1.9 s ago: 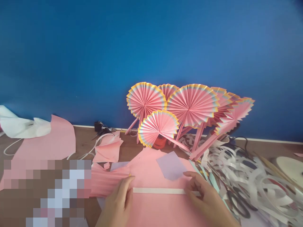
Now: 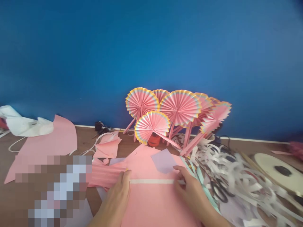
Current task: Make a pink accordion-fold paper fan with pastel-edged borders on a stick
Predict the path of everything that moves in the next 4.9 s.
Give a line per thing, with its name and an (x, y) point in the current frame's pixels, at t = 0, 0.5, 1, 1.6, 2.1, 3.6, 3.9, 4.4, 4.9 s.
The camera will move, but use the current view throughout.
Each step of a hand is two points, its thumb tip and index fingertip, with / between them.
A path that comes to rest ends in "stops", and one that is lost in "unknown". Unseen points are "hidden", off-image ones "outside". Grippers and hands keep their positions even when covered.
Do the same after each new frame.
white double-sided tape strip: (153, 182) (163, 180) (134, 179) (134, 179) (138, 181) (137, 185) (139, 180) (141, 180) (175, 172)
pink paper sheet: (152, 205) (152, 205) (162, 200) (163, 207) (169, 213) (164, 208) (165, 208) (164, 210) (173, 199)
left hand: (122, 184)/(130, 174) (162, 184)/(167, 175) (171, 181)/(173, 185) (174, 180)/(177, 185) (175, 179)/(178, 190) (181, 179)/(185, 181) (180, 178)/(186, 179) (176, 179)/(187, 170) (159, 178)/(162, 179)
right hand: (177, 182)/(171, 169) (183, 182)/(177, 171) (180, 178)/(179, 175) (183, 181)/(180, 186) (184, 178)/(185, 189) (190, 167)/(183, 160) (190, 169)/(183, 169) (189, 173)/(182, 163) (201, 171)/(195, 154)

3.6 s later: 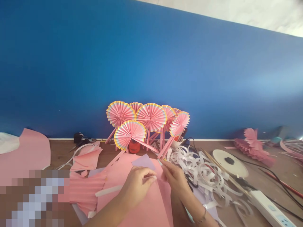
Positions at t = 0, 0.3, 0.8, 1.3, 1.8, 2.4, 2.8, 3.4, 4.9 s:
white double-sided tape strip: (115, 189) (117, 185) (120, 184) (150, 172) (152, 171) (172, 170) (174, 176) hidden (141, 168)
pink paper sheet: (142, 211) (143, 210) (142, 212) (150, 201) (148, 196) (150, 202) (176, 191) (177, 196) (142, 200)
left hand: (154, 177)/(157, 179) (153, 177)/(159, 177) (150, 178)/(159, 169) (135, 179)/(138, 180) (140, 174)/(139, 177) (139, 176)/(142, 179) (139, 176)/(144, 184) (139, 171)/(143, 180) (138, 168)/(133, 150)
right hand: (163, 166)/(158, 161) (163, 168)/(158, 170) (162, 171)/(157, 164) (171, 168)/(167, 154) (158, 173)/(151, 156) (148, 174)/(140, 160) (147, 175)/(138, 161) (147, 175)/(137, 160) (148, 166)/(146, 153)

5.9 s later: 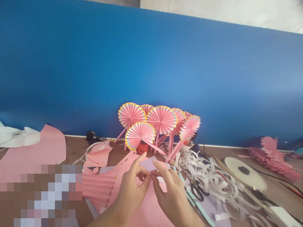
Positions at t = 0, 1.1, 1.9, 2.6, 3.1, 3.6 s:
white double-sided tape strip: (160, 180) hidden (194, 153) hidden hidden hidden
pink paper sheet: (151, 209) (151, 186) hidden (150, 213) (155, 211) (155, 211)
left hand: (147, 174)/(146, 154) (131, 166)/(126, 155) (144, 186)/(147, 161) (124, 188)/(127, 172) (151, 190)/(159, 176) (149, 202)/(162, 181)
right hand: (157, 176)/(152, 163) (257, 156)/(259, 153) (195, 157)/(195, 163) (194, 160)/(188, 157) (155, 178)/(152, 174) (158, 178)/(155, 181)

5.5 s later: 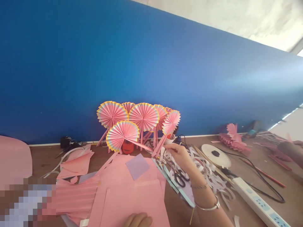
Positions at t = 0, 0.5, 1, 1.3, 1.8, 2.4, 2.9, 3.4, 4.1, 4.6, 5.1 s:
light blue paper strip: hidden (170, 178) (167, 186) (152, 183) (117, 177) (120, 174) (119, 168) (121, 166) (122, 166) (122, 167) (125, 177)
right hand: (169, 148)/(164, 146) (163, 157)/(161, 161) (150, 162)/(147, 165) (139, 173)/(138, 178) (141, 173)/(138, 179) (143, 182)/(140, 182) (143, 181)/(139, 181) (144, 182)/(139, 182) (144, 184)/(139, 182) (145, 185)/(140, 178) (156, 184)/(147, 176)

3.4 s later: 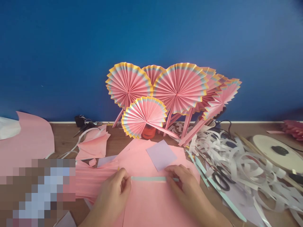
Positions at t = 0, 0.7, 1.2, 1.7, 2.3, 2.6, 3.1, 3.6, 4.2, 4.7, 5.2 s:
light blue paper strip: (150, 178) (149, 179) (149, 179) (149, 179) (140, 188) stops
light blue paper strip: hidden hidden hidden (229, 202) (219, 192) (215, 187) (209, 179) (174, 187) stops
left hand: (127, 180)/(126, 187) (126, 180)/(126, 186) (126, 179)/(124, 183) (122, 181)/(126, 186) (183, 217)/(185, 203) (179, 223)/(178, 208) (173, 219)/(174, 212) (168, 219)/(173, 212) (168, 219)/(173, 217) stops
right hand: (171, 177)/(164, 174) (171, 179)/(164, 174) (172, 180)/(165, 170) (186, 182)/(174, 170) (189, 164)/(182, 159) (191, 155)/(189, 156) (194, 152)/(194, 155) (181, 187)/(175, 187) (180, 188)/(174, 181) stops

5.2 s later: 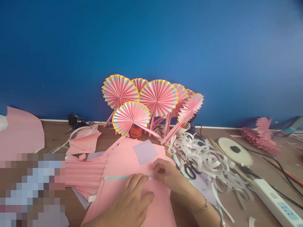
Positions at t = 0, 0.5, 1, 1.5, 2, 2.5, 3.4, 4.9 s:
pink paper sheet: (134, 203) (134, 203) (134, 203) (134, 203) (134, 203) (144, 200) (142, 198) (146, 197)
light blue paper strip: (125, 177) (125, 177) (125, 177) (125, 177) (125, 177) (115, 174) (109, 180) (144, 170)
light blue paper strip: (152, 176) (152, 176) (185, 176) (176, 159) (192, 172) (173, 166) (188, 178) (190, 183)
left hand: (146, 200)/(150, 198) (145, 200)/(149, 199) (147, 202)/(151, 196) (148, 203)/(152, 195) (147, 204)/(151, 198) (140, 175)/(144, 165) (139, 172)/(142, 176) (138, 159)/(143, 162)
right hand: (157, 177)/(153, 171) (158, 178)/(153, 171) (158, 177)/(152, 171) (166, 176)/(160, 173) (168, 176)/(164, 174) (167, 166)/(162, 171) (177, 147)/(174, 147) (197, 166)/(189, 160)

